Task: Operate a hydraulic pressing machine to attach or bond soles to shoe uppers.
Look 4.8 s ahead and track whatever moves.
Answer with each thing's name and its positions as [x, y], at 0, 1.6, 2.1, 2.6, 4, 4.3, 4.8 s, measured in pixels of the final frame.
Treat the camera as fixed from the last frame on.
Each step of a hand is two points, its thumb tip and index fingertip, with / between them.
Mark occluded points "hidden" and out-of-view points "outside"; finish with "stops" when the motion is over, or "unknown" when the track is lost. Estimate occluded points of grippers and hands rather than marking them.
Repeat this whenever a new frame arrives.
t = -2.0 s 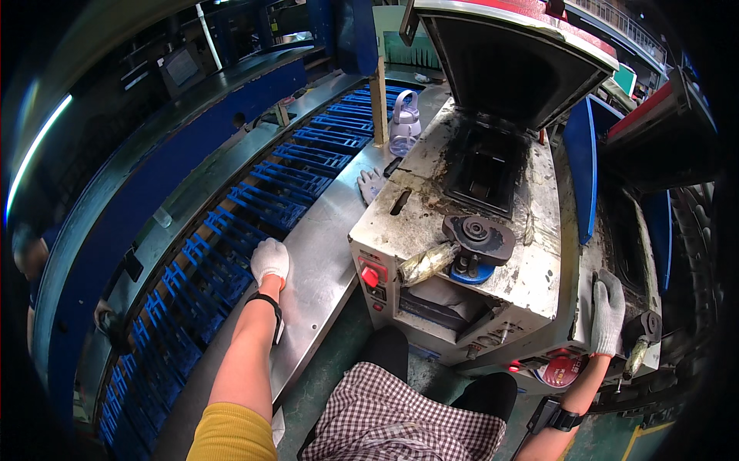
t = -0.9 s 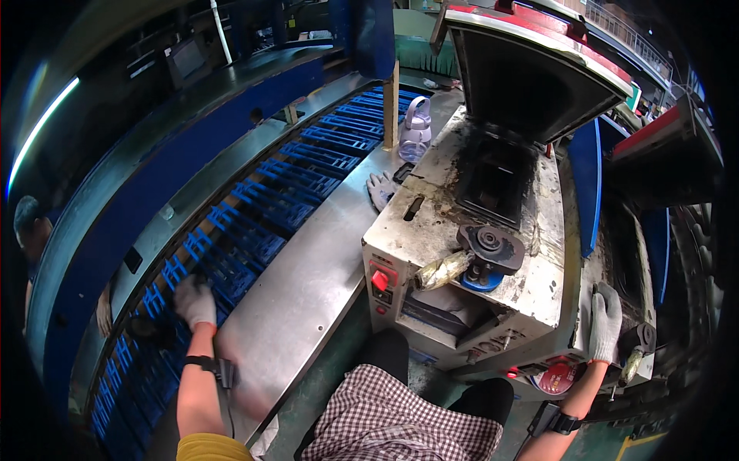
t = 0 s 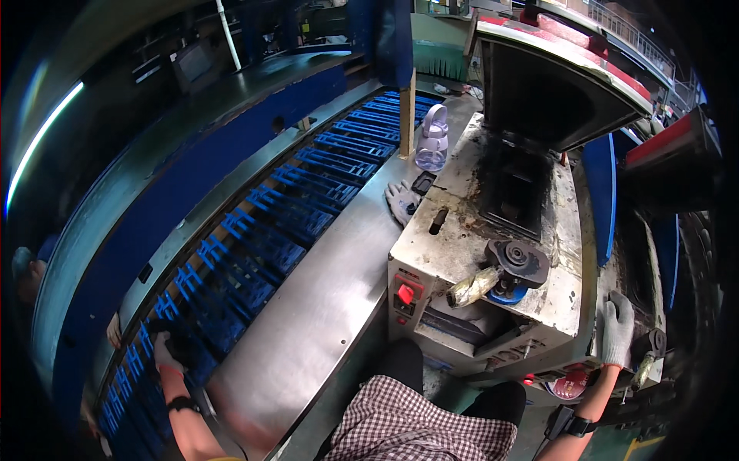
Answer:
red press lid with worn round label: [554, 83] hidden hidden hidden [542, 183] [538, 182] [536, 185]
tape-wrapped locking lever on blue base: [494, 274] [494, 274] [494, 274] [494, 274] [529, 279] [510, 282] [497, 271]
black shoe on a last: [179, 345] [526, 182] [539, 193] [539, 193] hidden hidden hidden
right hand: [614, 309]/[617, 298] [508, 175]/[531, 166] [434, 337]/[421, 339] [413, 290]/[392, 294] [570, 303]/[535, 296] [514, 313]/[467, 322] [411, 293]/[394, 295]

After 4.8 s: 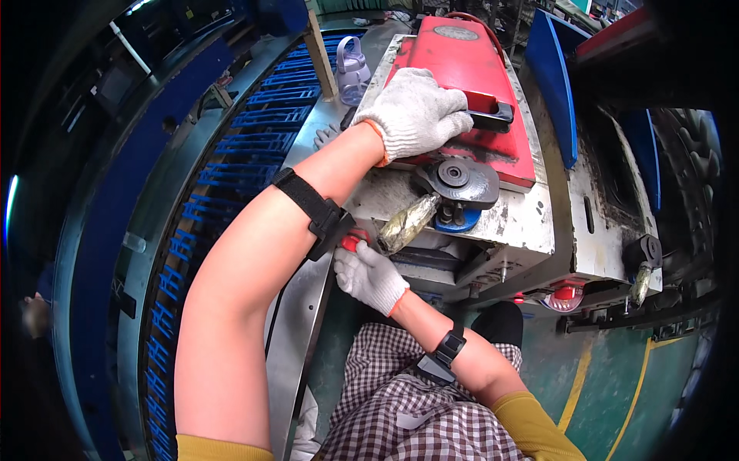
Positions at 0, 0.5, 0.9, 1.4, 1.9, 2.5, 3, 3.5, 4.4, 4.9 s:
red press lid with worn round label: [464, 92] [465, 88] [460, 80] [462, 86] [457, 87] stops
tape-wrapped locking lever on blue base: [432, 203] [432, 203] [432, 203] [428, 202] [475, 201] [462, 185] stops
left hand: [465, 124]/[453, 116] [464, 118]/[452, 113] [470, 65]/[454, 63] [461, 96]/[448, 92] [451, 114]/[440, 109] [453, 127]/[451, 106] [283, 248]/[266, 229] [246, 275]/[232, 271] [243, 278]/[237, 277] [242, 276]/[237, 276]
right hand: [362, 241]/[344, 248] [352, 249]/[344, 265] [414, 239]/[366, 228] [402, 216]/[365, 213] [515, 225]/[478, 229] [578, 267]/[587, 247] [471, 206]/[472, 165] [478, 208]/[482, 171] stops

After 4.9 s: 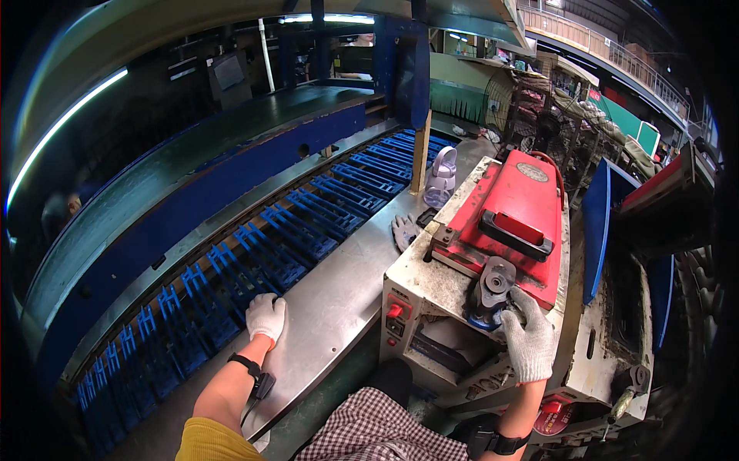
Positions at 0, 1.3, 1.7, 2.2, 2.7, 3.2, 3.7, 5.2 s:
black shoe on a last: hidden hidden hidden hidden hidden hidden [158, 317] [326, 298]
left hand: [280, 300]/[274, 297] [275, 300]/[269, 299] [271, 296]/[265, 296] [271, 297]/[265, 296] [274, 299]/[267, 297] [274, 299]/[267, 296] [272, 300]/[262, 293] [293, 339]/[324, 316]
right hand: [505, 317]/[518, 292] [502, 315]/[509, 295] [498, 311]/[503, 293] [499, 314]/[506, 293] [501, 315]/[510, 295] [504, 314]/[513, 293] [506, 314]/[514, 294] [463, 371]/[507, 317]

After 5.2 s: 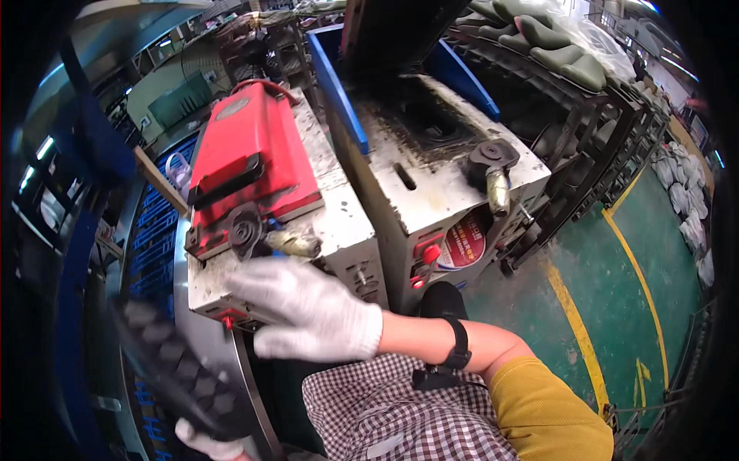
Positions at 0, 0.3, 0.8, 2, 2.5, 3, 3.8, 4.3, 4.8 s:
red press lid with white round label: [398, 32] [398, 32] outside [419, 97] stops
dark locking lever with taped handle: [497, 173] [497, 173] [497, 173] [494, 188] [513, 161] [510, 156] stops
black shoe on a last: [179, 369] [401, 86] [415, 79] hidden hidden hidden hidden hidden hidden
left hand: [194, 417]/[193, 381] [318, 116]/[283, 101] outside [486, 130]/[474, 126] [487, 147]/[482, 134] [247, 197]/[240, 186] [283, 206]/[276, 210] stops
right hand: [270, 334]/[245, 264] [427, 125]/[403, 100] [412, 119]/[414, 95] [469, 246]/[445, 257] [540, 198]/[526, 202] [359, 255]/[358, 263] [293, 275]/[306, 264] [296, 275]/[300, 260] [295, 274]/[307, 259]

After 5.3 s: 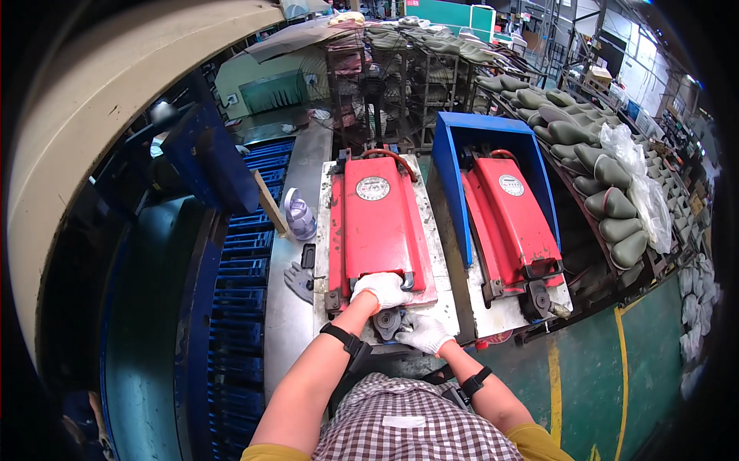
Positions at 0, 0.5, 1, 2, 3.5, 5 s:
tape-wrapped locking lever on blue base: [397, 325] [398, 325] [397, 326] [393, 330] [376, 338] [376, 338]
black shoe on a last: hidden hidden hidden hidden [374, 251] [233, 304]
left hand: [411, 299]/[396, 292] [411, 299]/[397, 292] [412, 298]/[396, 292] [412, 298]/[397, 292] [291, 288]/[289, 273] [275, 388]/[256, 384]
right hand: [397, 337]/[404, 326] [397, 337]/[405, 327] [397, 338]/[405, 326] [393, 332]/[397, 338] [384, 248]/[385, 237] [388, 308]/[387, 299]

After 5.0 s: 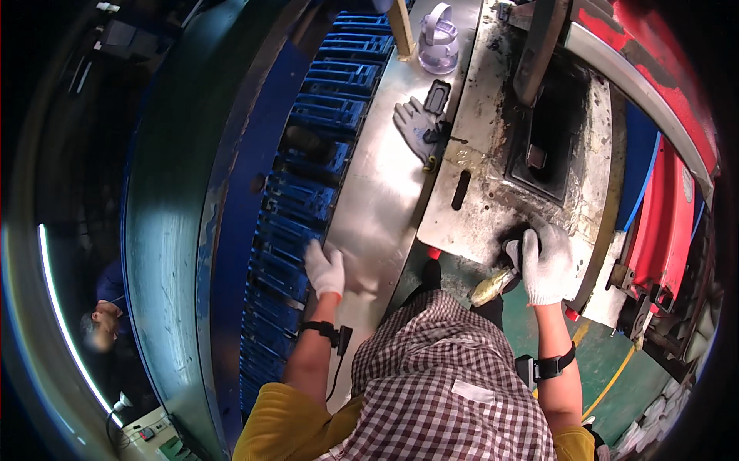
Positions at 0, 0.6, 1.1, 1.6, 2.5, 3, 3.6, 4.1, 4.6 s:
red press lid with worn round label: [635, 75] [635, 75] [635, 75] [635, 75] [635, 75] [662, 110] [568, 119] [554, 117] [549, 116]
tape-wrapped locking lever on blue base: [506, 274] [506, 274] [506, 274] [506, 274] [506, 274] [506, 274] [507, 275] [526, 280] [534, 276]
black shoe on a last: hidden [256, 329] [248, 318] [250, 314] [556, 129] [554, 137] hidden hidden hidden
left hand: [335, 250]/[313, 239] [304, 273]/[292, 276] [247, 310]/[257, 308] [257, 319]/[261, 312] [546, 157]/[458, 9] unknown
right hand: [532, 233]/[535, 219] [531, 227]/[535, 225] [538, 228]/[542, 234] [523, 238]/[526, 233] [526, 137]/[554, 109] [560, 180]/[579, 165] [489, 273]/[462, 264] [524, 283]/[508, 284] [636, 317]/[640, 315]

